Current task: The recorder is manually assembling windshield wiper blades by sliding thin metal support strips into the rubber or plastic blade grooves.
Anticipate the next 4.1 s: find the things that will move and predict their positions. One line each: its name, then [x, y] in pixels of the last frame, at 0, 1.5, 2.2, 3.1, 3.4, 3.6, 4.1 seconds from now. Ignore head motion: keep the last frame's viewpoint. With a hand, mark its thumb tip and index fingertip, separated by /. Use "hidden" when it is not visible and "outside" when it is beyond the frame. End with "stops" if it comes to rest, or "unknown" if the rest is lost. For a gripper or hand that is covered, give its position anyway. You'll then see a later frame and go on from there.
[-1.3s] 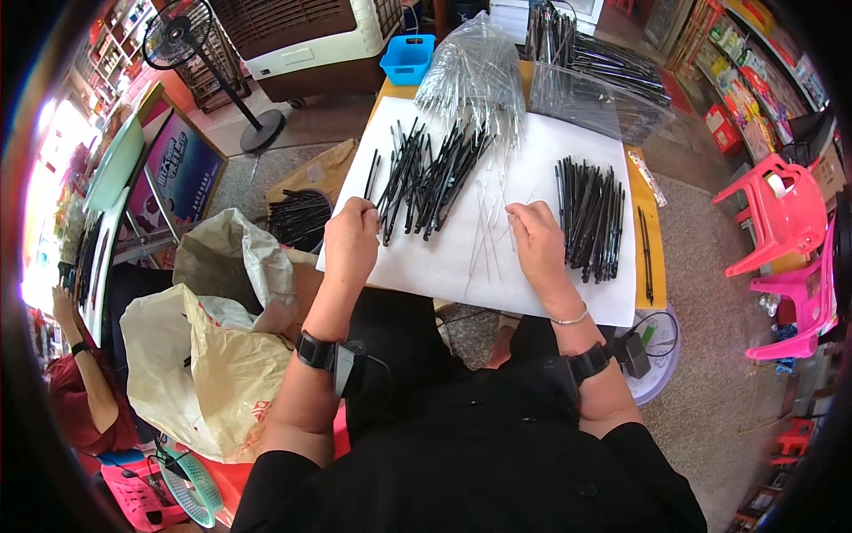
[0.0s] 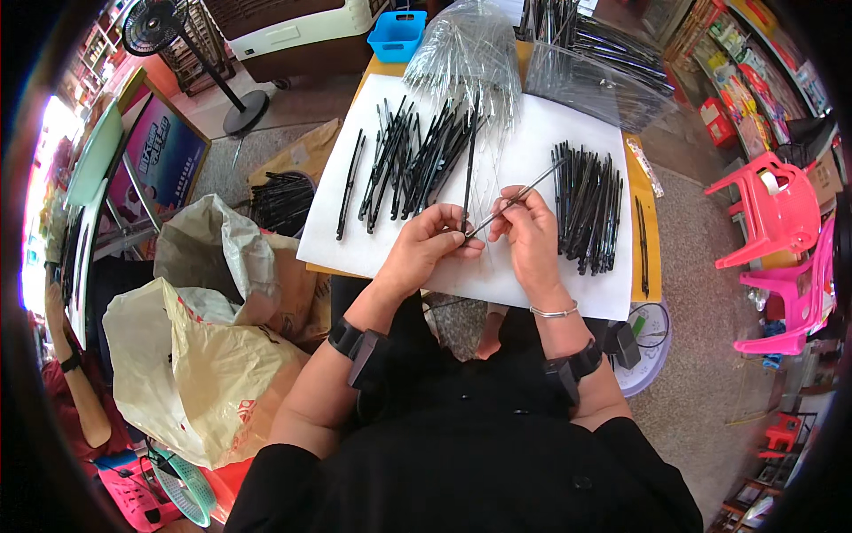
black hinged blade strip: [469, 220] [469, 231] [453, 228] [459, 237] [461, 235] [458, 235] [496, 190]
left hand: [460, 233]/[465, 219] [463, 235]/[459, 228] [451, 220]/[448, 219] [479, 229]/[483, 229] [480, 226]/[484, 226] [480, 225]/[481, 227] [487, 237]/[490, 223]
right hand: [509, 202]/[503, 194] [503, 198]/[501, 193] [494, 229]/[482, 204] [500, 216]/[492, 213] [494, 212]/[494, 192] [492, 209]/[496, 184] [489, 203]/[503, 189]

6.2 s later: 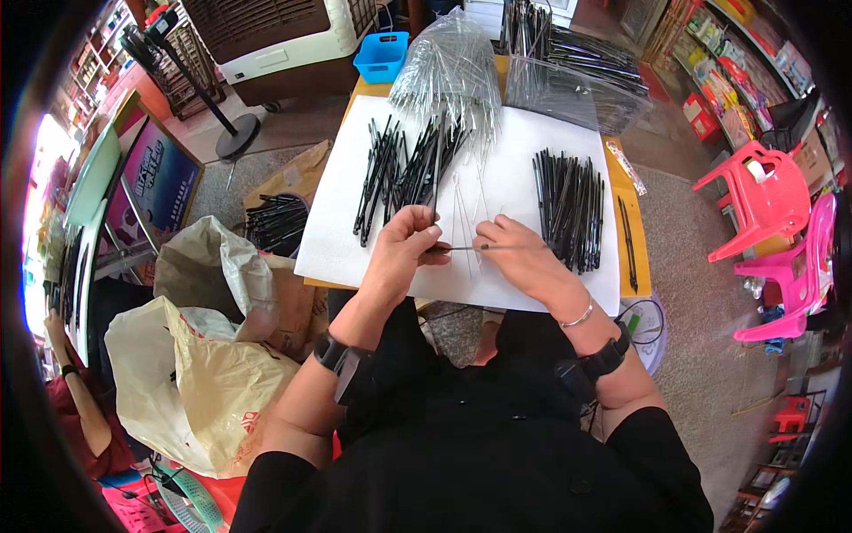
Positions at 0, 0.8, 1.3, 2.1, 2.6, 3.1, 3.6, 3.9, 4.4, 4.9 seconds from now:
black hinged blade strip: [437, 229] [450, 223] [459, 234] [462, 241] [463, 244] [467, 247] [462, 247] [446, 242] [448, 263] [453, 256]
thin metal wire strip: hidden [542, 199] [514, 211] [507, 209] [504, 208] [500, 212] [503, 218] [509, 205] [506, 216] [511, 215]
left hand: [435, 228]/[434, 221] [450, 237]/[447, 221] [452, 246]/[455, 226] [455, 249]/[459, 230] [456, 249]/[460, 233] [460, 256]/[466, 237] [460, 253]/[461, 243] [451, 236]/[442, 237] [458, 250]/[459, 248] [464, 253]/[465, 253]
right hand: [491, 254]/[488, 250] [527, 203]/[526, 199] [508, 209]/[504, 202] [507, 208]/[503, 202] [505, 210]/[499, 200] [499, 205]/[491, 201] [503, 209]/[495, 208] [504, 211]/[496, 202] [498, 226]/[489, 218] [501, 222]/[489, 221]

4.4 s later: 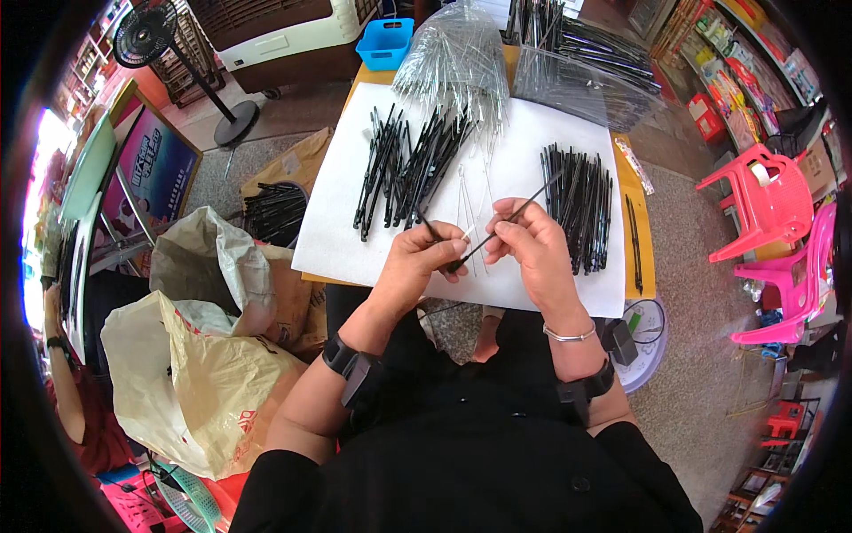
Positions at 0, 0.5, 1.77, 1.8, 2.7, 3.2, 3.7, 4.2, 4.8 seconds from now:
black hinged blade strip: [453, 260] [457, 252] [518, 230] [533, 228] hidden hidden hidden hidden hidden
black hinged blade strip: hidden hidden hidden hidden [368, 173] [368, 173] [321, 201] [327, 209] [446, 189]
thin metal wire strip: hidden hidden hidden hidden hidden hidden [485, 205] [492, 215] [532, 197]
left hand: [463, 247]/[464, 245] [469, 250]/[470, 249] [485, 256]/[488, 247] [480, 252]/[484, 242] [355, 222]/[348, 216] [358, 224]/[354, 230] [305, 225]/[308, 227] [291, 223]/[305, 224] [435, 228]/[439, 225]
right hand: [506, 223]/[497, 215] [509, 219]/[496, 217] [514, 207]/[529, 195] [536, 198]/[550, 193] [461, 233]/[472, 233] [482, 233]/[490, 234] [498, 234]/[491, 231] [494, 248]/[491, 237] [542, 202]/[537, 194]

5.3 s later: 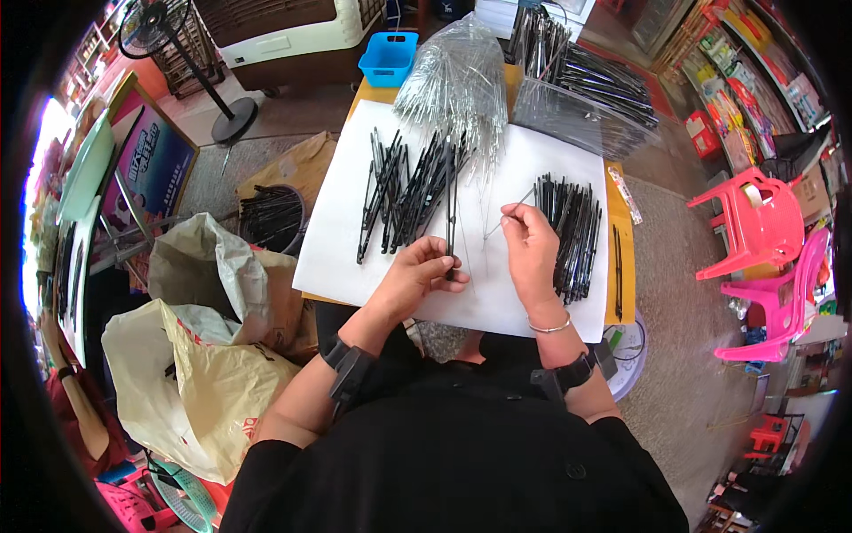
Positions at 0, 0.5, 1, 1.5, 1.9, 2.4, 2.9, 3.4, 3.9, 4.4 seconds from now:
black hinged blade strip: [450, 213] [445, 211] [446, 216] [447, 215] [446, 216] [443, 214] [444, 212] [460, 215] [466, 246] [458, 257]
thin metal wire strip: [513, 212] [500, 223] [494, 237] [489, 243] [498, 242] [482, 225] [487, 238] [502, 233] [510, 224] [499, 231]
right hand: [511, 219]/[508, 211] [501, 230]/[507, 217] [497, 236]/[503, 228] [492, 258]/[487, 253] [497, 255]/[494, 250] [484, 244]/[494, 249] [493, 246]/[491, 245] [496, 242]/[493, 242] [501, 234]/[497, 233] [492, 239]/[486, 239]

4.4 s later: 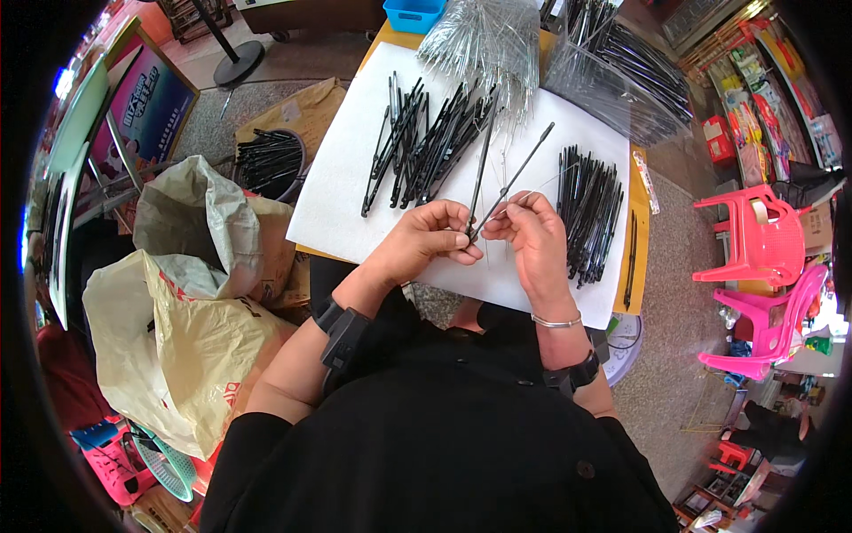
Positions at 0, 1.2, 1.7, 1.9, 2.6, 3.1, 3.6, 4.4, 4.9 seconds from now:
black hinged blade strip: [477, 220] [470, 225] [473, 229] [476, 232] [475, 236] [473, 237] [475, 237] [466, 240] [457, 233]
thin metal wire strip: [524, 199] [517, 203] [510, 200] [507, 198] [505, 204] [509, 198] [507, 201] [515, 198] [536, 202]
left hand: [465, 237]/[468, 223] [462, 234]/[467, 219] [465, 239]/[470, 222] [467, 241]/[472, 223] [465, 247]/[472, 233] [464, 246]/[471, 229] [465, 248]/[471, 232] [463, 237]/[464, 227] [460, 220]/[458, 217]

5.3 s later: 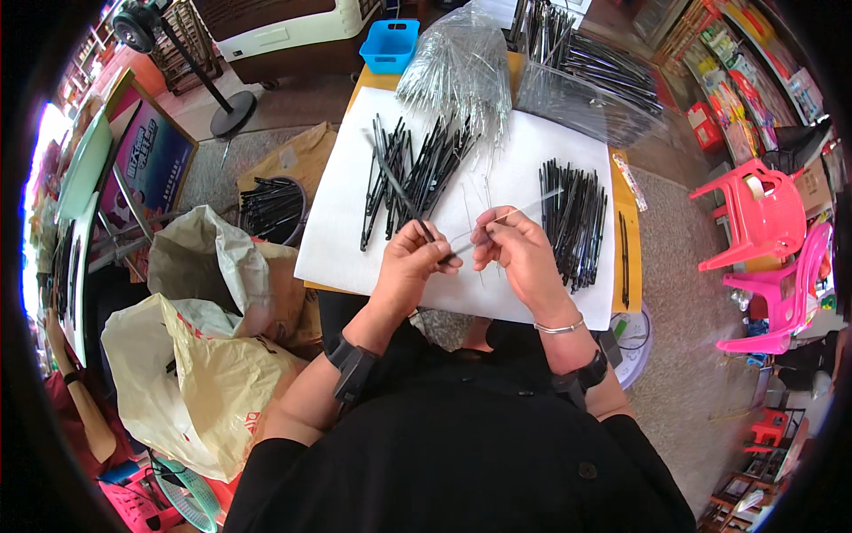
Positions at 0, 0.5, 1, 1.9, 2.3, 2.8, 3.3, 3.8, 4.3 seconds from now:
black hinged blade strip: [437, 251] [438, 251] [453, 255] [460, 235] [457, 237] [453, 237] [458, 235] [455, 232] [462, 230]
thin metal wire strip: [506, 216] [502, 240] [496, 225] [505, 214] [501, 218] [506, 214] [507, 214] [491, 212] hidden
left hand: [443, 242]/[437, 239] [440, 240]/[441, 244] [456, 263]/[452, 263] [470, 245]/[468, 240] [470, 240]/[475, 241] [467, 243]/[463, 242] [472, 241]/[476, 236] stops
right hand: [493, 227]/[482, 223] [482, 250]/[467, 230] [492, 228]/[480, 224] [489, 228]/[482, 228] [489, 223]/[482, 225] [491, 224]/[481, 221] [485, 228]/[479, 224] [484, 222]/[478, 218] [491, 211]/[487, 206]

